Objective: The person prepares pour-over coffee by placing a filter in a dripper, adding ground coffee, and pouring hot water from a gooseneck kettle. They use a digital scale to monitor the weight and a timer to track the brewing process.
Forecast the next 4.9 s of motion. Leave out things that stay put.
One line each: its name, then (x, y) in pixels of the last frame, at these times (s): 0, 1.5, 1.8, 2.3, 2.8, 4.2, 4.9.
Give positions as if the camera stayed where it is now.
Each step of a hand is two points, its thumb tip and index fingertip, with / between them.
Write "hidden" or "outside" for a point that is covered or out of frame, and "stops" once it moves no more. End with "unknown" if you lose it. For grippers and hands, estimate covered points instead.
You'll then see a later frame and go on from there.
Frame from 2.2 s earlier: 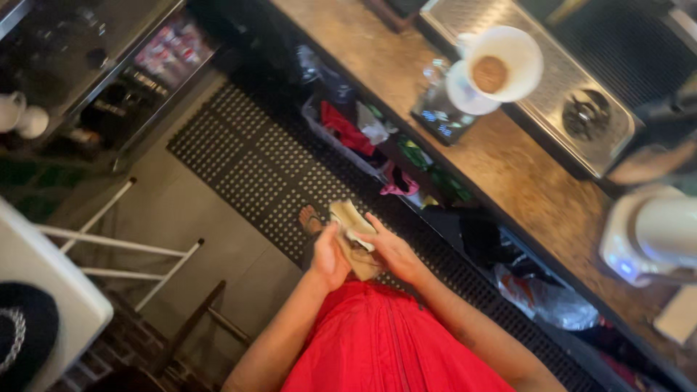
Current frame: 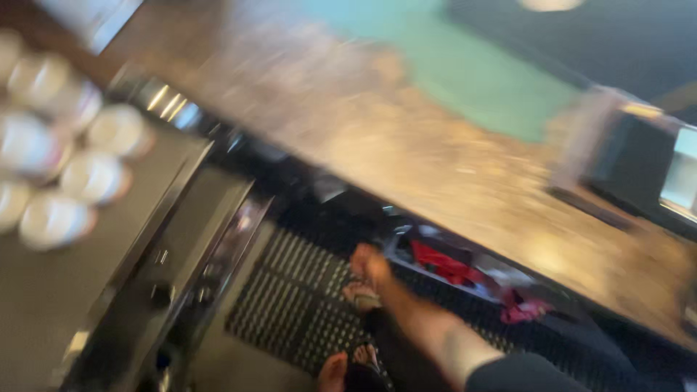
left hand: (352, 339)/(353, 335) outside outside (593, 351)/(597, 329) (588, 342)/(586, 321) (592, 340)/(581, 315) (590, 340)/(577, 315)

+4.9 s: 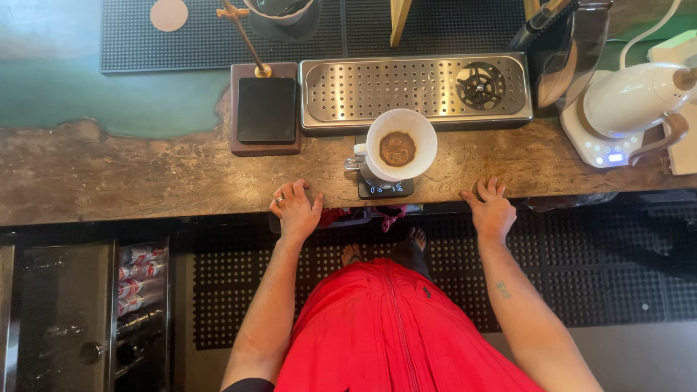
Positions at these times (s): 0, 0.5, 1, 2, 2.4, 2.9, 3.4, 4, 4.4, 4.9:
white gooseneck kettle with wooden handle: (635, 100) (635, 100) (635, 100) (635, 100) (635, 100) (635, 100) (635, 100) (640, 102) (674, 98) outside
left hand: (321, 197)/(306, 185) (320, 198)/(305, 185) (320, 198)/(306, 185) (320, 198)/(305, 185) (321, 198)/(306, 184) (321, 197)/(306, 184) (325, 197)/(309, 184) (322, 204)/(308, 189) (321, 206)/(306, 192) (490, 221)/(506, 203)
right hand: (461, 194)/(480, 180) (461, 194)/(479, 180) (461, 192)/(479, 179) (461, 192)/(480, 179) (461, 192)/(479, 180) (462, 192)/(480, 179) (522, 184)/(526, 184) (669, 116)/(661, 126) outside outside

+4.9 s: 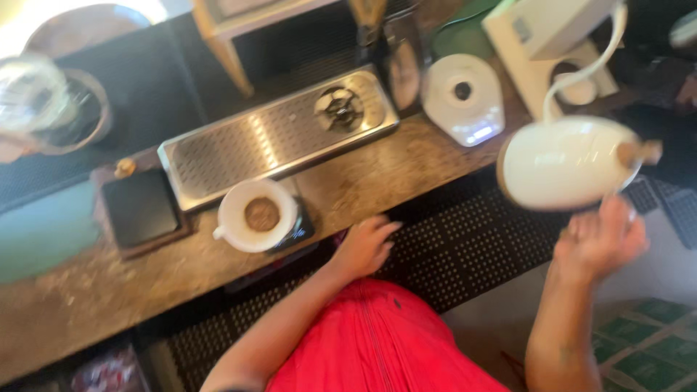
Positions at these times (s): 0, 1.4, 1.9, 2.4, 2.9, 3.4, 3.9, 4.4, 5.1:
white gooseneck kettle with wooden handle: (568, 163) (365, 299) (346, 310) (358, 297) (350, 300) (347, 301) (345, 302) stops
left hand: (387, 244)/(395, 223) (348, 346)/(351, 309) (339, 361)/(341, 322) (349, 349)/(348, 310) (338, 349)/(337, 306) (336, 349)/(335, 304) (331, 352)/(331, 305) (331, 356)/(332, 306) (331, 358)/(331, 306)
right hand: (613, 200)/(609, 207) (422, 323)/(425, 328) (399, 332)/(404, 336) (409, 313)/(417, 317) (399, 320)/(407, 326) (397, 321)/(406, 327) (394, 322)/(402, 327) stops

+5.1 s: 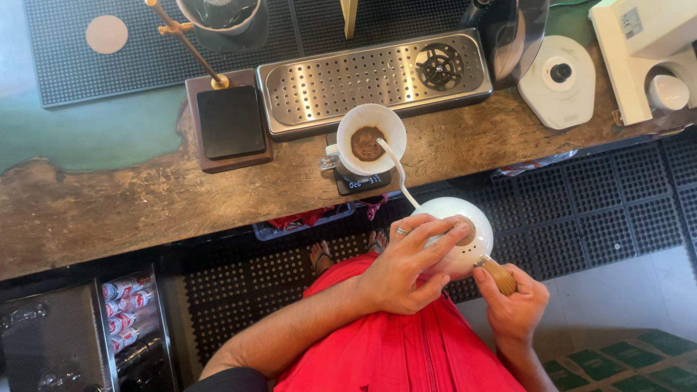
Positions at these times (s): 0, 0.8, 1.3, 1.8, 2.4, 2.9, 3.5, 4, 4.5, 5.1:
left hand: (441, 280)/(462, 226) (435, 275)/(455, 224) (435, 277)/(453, 226) (437, 276)/(451, 226) (436, 272)/(449, 222) (435, 271)/(449, 222) (434, 270)/(447, 220) (434, 272)/(445, 221) (433, 275)/(447, 224) (441, 278)/(457, 228)
right hand: (480, 268)/(485, 276) (468, 264)/(474, 274) (467, 262)/(473, 274) (464, 259)/(474, 272) (462, 257)/(472, 270) (463, 256)/(471, 269) (461, 256)/(470, 269) (464, 260)/(472, 270) (467, 264)/(475, 273) (474, 266)/(481, 279)

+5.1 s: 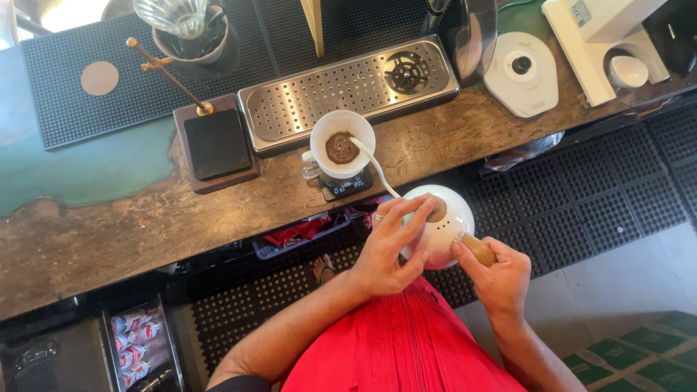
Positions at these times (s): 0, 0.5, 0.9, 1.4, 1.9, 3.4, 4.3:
left hand: (423, 255)/(429, 203) (425, 263)/(430, 211) (419, 260)/(421, 206) (424, 258)/(430, 203) (423, 270)/(428, 215) (430, 263)/(434, 208) (416, 260)/(416, 206)

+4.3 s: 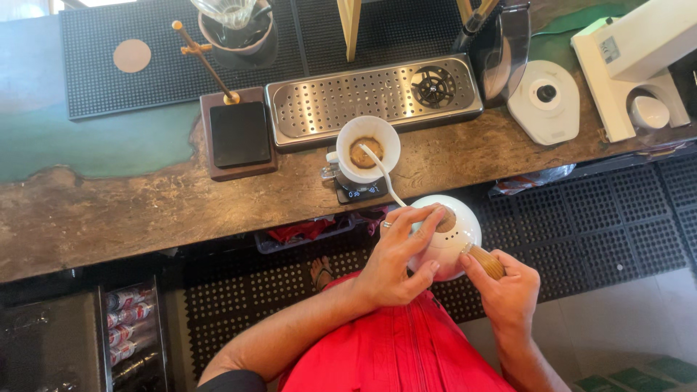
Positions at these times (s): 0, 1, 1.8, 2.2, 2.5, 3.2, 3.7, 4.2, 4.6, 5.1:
white gooseneck kettle with wooden handle: (441, 237) (462, 239) (443, 246) (442, 230) (454, 224) (462, 247) (445, 251) (441, 233) (451, 225) (460, 235)
left hand: (432, 265)/(439, 212) (452, 267)/(464, 213) (436, 281)/(444, 224) (437, 260)/(443, 204) (449, 252)/(456, 197) (456, 276)/(465, 221) (442, 284)/(446, 227) (437, 264)/(439, 205) (448, 252)/(452, 195) (454, 263)/(460, 207)
right hand: (466, 256)/(474, 267) (486, 261)/(493, 272) (471, 269)/(479, 278) (469, 252)/(478, 263) (480, 247)/(488, 259) (489, 269)/(498, 280) (474, 272)/(482, 282) (468, 253)/(476, 263) (478, 246)/(485, 257) (486, 256)/(495, 268)

